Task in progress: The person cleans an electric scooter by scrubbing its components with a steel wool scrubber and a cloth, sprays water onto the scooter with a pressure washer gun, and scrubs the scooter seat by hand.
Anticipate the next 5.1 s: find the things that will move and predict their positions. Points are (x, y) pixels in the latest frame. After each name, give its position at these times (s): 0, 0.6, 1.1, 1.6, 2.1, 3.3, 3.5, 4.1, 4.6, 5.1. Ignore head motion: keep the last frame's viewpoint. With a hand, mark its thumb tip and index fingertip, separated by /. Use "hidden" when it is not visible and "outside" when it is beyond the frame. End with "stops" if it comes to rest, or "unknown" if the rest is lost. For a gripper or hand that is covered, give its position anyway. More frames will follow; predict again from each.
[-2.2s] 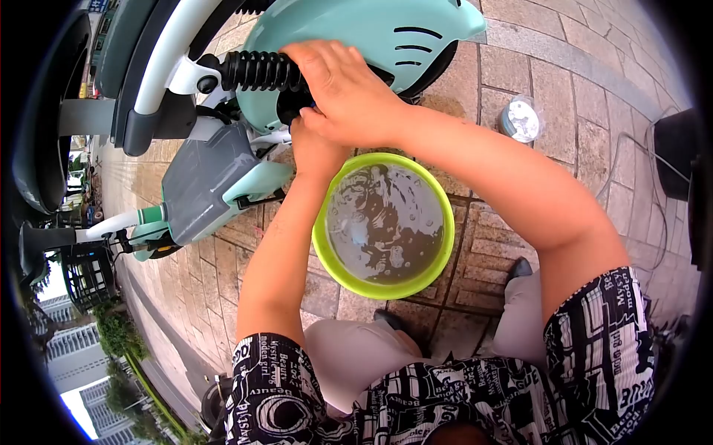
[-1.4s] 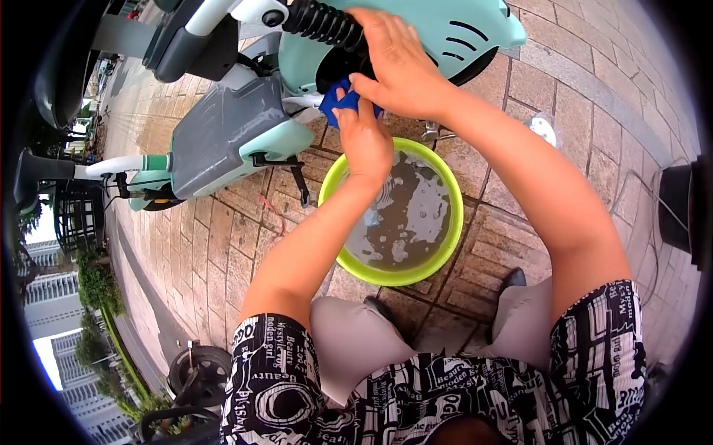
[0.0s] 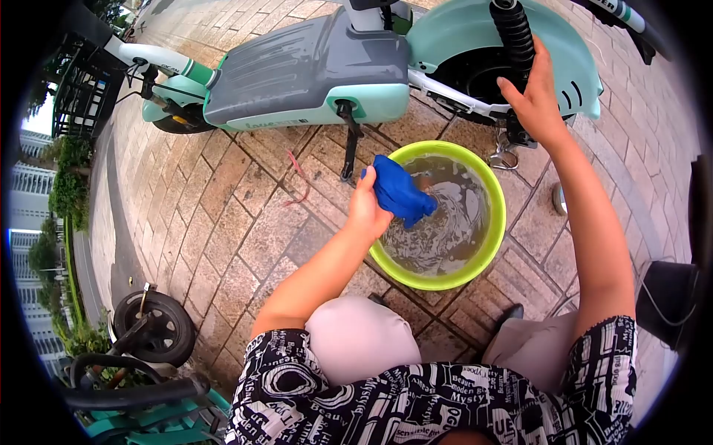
blue cloth: (401, 191) (311, 111) (418, 161) (389, 178) (412, 194) (419, 194) stops
left hand: (369, 166)/(388, 164) (321, 109)/(301, 104) (410, 153)/(410, 146) (394, 171)/(391, 160) (401, 177)/(397, 161) (361, 121)/(355, 122) (362, 124)/(356, 125) (364, 131)/(354, 130) (354, 128)/(342, 125) (359, 148)/(351, 140)
right hand: (506, 74)/(529, 33) (502, 75)/(526, 33) (509, 84)/(539, 37) (432, 234)/(425, 216) (461, 198)/(455, 184) (382, 107)/(387, 102) (384, 102)/(390, 97) (378, 109)/(383, 104) (412, 187)/(417, 184) (441, 236)/(445, 224)

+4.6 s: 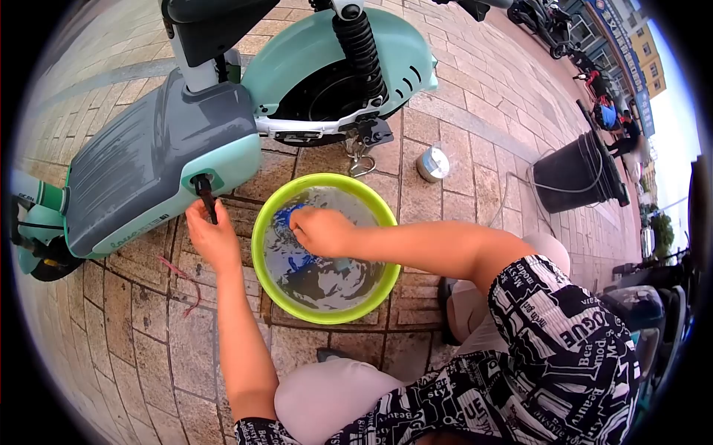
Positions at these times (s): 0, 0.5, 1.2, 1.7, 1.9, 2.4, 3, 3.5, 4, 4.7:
lime green plastic basin: (326, 248) (326, 248) (326, 248) (326, 249) (325, 250) (325, 254) (326, 253) (371, 271) (576, 218) (648, 90)
left hand: (217, 202)/(205, 204) (231, 221)/(219, 216) (306, 251)/(305, 242) (267, 255)/(257, 248) (265, 257)/(256, 255) (266, 256)/(254, 256) (266, 275)/(254, 266) (286, 322)/(275, 307) (571, 311)/(540, 292) (641, 64)/(632, 60)
right hand: (298, 233)/(300, 229) (346, 262)/(344, 250) (361, 250)/(355, 239) (396, 252)/(399, 231) (393, 237)/(400, 222) (389, 246)/(396, 234) (386, 241)/(392, 227) (457, 244)/(456, 226) (608, 198)/(598, 186) (660, 125)/(653, 116)

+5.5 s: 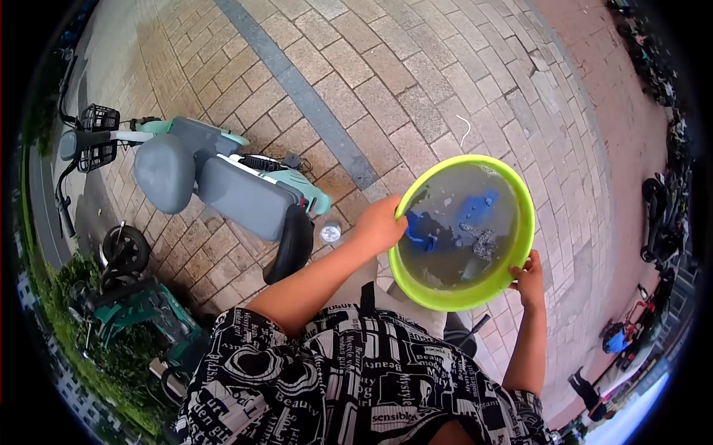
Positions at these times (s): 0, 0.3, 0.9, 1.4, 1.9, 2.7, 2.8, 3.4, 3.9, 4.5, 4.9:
lime green plastic basin: (461, 233) (460, 141) (350, 83) (312, 93) (307, 100) (312, 104) stops
black pressure washer gun: (447, 361) (447, 361) (447, 361) (447, 361) (447, 361) (447, 361) (447, 361) (447, 361) (447, 361) (436, 369) (465, 386)
left hand: (402, 220)/(397, 211) (398, 154)/(389, 152) (320, 124)/(321, 133) (315, 134)/(317, 136) (313, 129)/(316, 130) (326, 127)/(327, 131) (330, 133)/(331, 135) (495, 217)/(498, 215) (489, 302)/(493, 296) (438, 353)/(443, 353) (466, 375)/(469, 371)
right hand: (512, 267)/(519, 253) (527, 155)/(525, 137) (398, 47)/(390, 40) (319, 55)/(312, 53) (307, 70)/(301, 70) (286, 93)/(286, 96) (261, 98)/(258, 105) (290, 160)/(265, 155) (454, 220)/(447, 222) (523, 238)/(522, 234) (543, 208)/(543, 201)

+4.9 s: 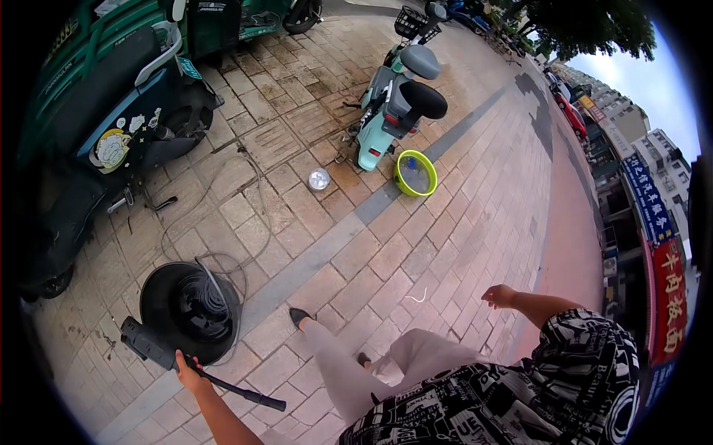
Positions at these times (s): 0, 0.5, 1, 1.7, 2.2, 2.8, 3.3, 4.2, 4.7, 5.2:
black pressure washer gun: (156, 347) outside hidden outside (590, 376) (592, 316) (588, 257) (590, 243) (593, 249) (594, 254)
thin gray hose: (209, 189) (294, 269) (401, 434) outside (556, 404) (527, 328) (529, 270) (538, 247) (528, 253) (519, 257)
left hand: (175, 349)/(182, 354) outside outside outside (544, 382)/(548, 371) (547, 328)/(547, 324) (550, 279)/(548, 278) (556, 262)/(554, 260) (553, 271)/(553, 267) (549, 281)/(548, 278)
right hand: (483, 298)/(482, 301) (458, 390)/(452, 389) (474, 436)/(468, 433) outside (565, 394)/(567, 384) (569, 338)/(569, 331) (567, 288)/(565, 279) (574, 266)/(573, 260) (576, 274)/(574, 268) (577, 277)/(575, 273)

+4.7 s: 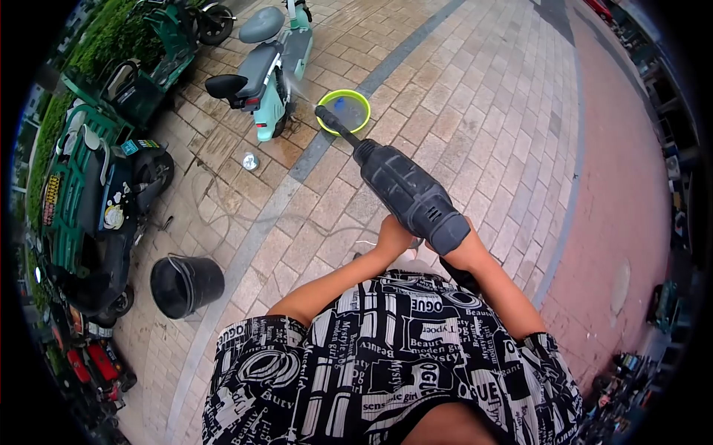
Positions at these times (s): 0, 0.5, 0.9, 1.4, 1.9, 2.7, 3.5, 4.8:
black pressure washer gun: (408, 194) (396, 208) (396, 209) (403, 205) (389, 194) (384, 180) (382, 182) (400, 177)
thin gray hose: (278, 216) (271, 222) (272, 223) (273, 226) (274, 228) (288, 219) (294, 215) (304, 205)
left hand: (417, 224)/(418, 217) (409, 241)/(410, 237) (410, 238)/(411, 242) (412, 233)/(415, 240) (406, 224)/(410, 223) (404, 207)/(402, 196) (403, 205)/(399, 192) (418, 201)/(420, 203)
right hand: (425, 241)/(427, 225) (418, 249)/(423, 239) (419, 251)/(423, 236) (417, 252)/(424, 237) (404, 240)/(410, 227) (397, 222)/(402, 207) (395, 221)/(401, 205) (420, 217)/(421, 202)

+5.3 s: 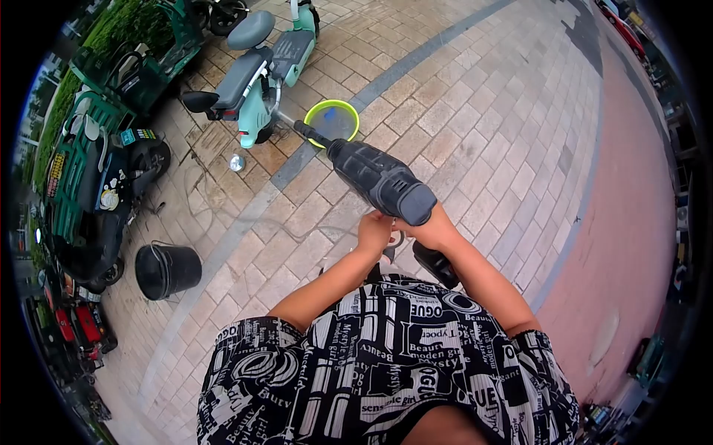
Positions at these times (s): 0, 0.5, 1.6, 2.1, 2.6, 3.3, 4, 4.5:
black pressure washer gun: (379, 179) (413, 144) (451, 48) (470, 40) (477, 52) (478, 39) (454, 71) (449, 93)
thin gray hose: (273, 220) (303, 179) (368, 95) (397, 92) (415, 99) (419, 89) (376, 117) (371, 134)
left hand: (392, 213)/(398, 217) (424, 177)/(429, 183) (460, 76)/(464, 77) (476, 73)/(479, 76) (481, 83)/(484, 85) (478, 70)/(481, 74) (460, 103)/(465, 108) (464, 125)/(464, 133)
right hand: (395, 224)/(399, 210) (434, 182)/(434, 171) (481, 68)/(474, 61) (496, 64)/(490, 59) (504, 75)/(497, 69) (505, 69)/(497, 60) (490, 103)/(480, 93) (485, 123)/(478, 114)

